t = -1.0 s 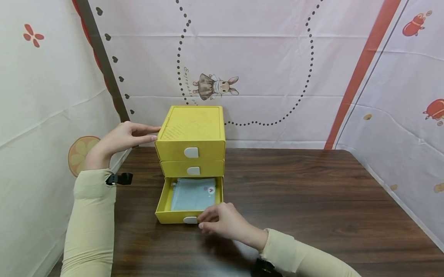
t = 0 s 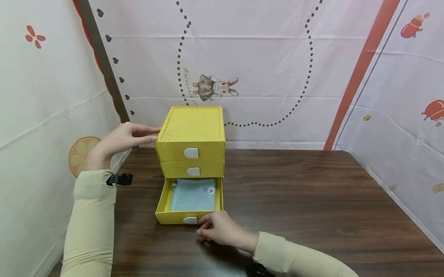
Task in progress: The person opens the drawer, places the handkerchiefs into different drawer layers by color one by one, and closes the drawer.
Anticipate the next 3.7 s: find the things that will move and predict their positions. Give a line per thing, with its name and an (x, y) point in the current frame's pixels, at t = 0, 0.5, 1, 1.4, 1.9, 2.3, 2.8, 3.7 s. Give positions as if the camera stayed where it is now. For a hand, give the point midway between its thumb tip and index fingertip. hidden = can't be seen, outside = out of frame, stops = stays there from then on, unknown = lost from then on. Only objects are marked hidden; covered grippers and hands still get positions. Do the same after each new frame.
yellow drawer with white handle: (190, 208) (191, 205) (191, 199) (192, 194) (193, 190) (193, 188) (194, 185) (195, 184)
right hand: (193, 231) (194, 226) (193, 216) (194, 208) (195, 202) (196, 197) (197, 193) (216, 193)

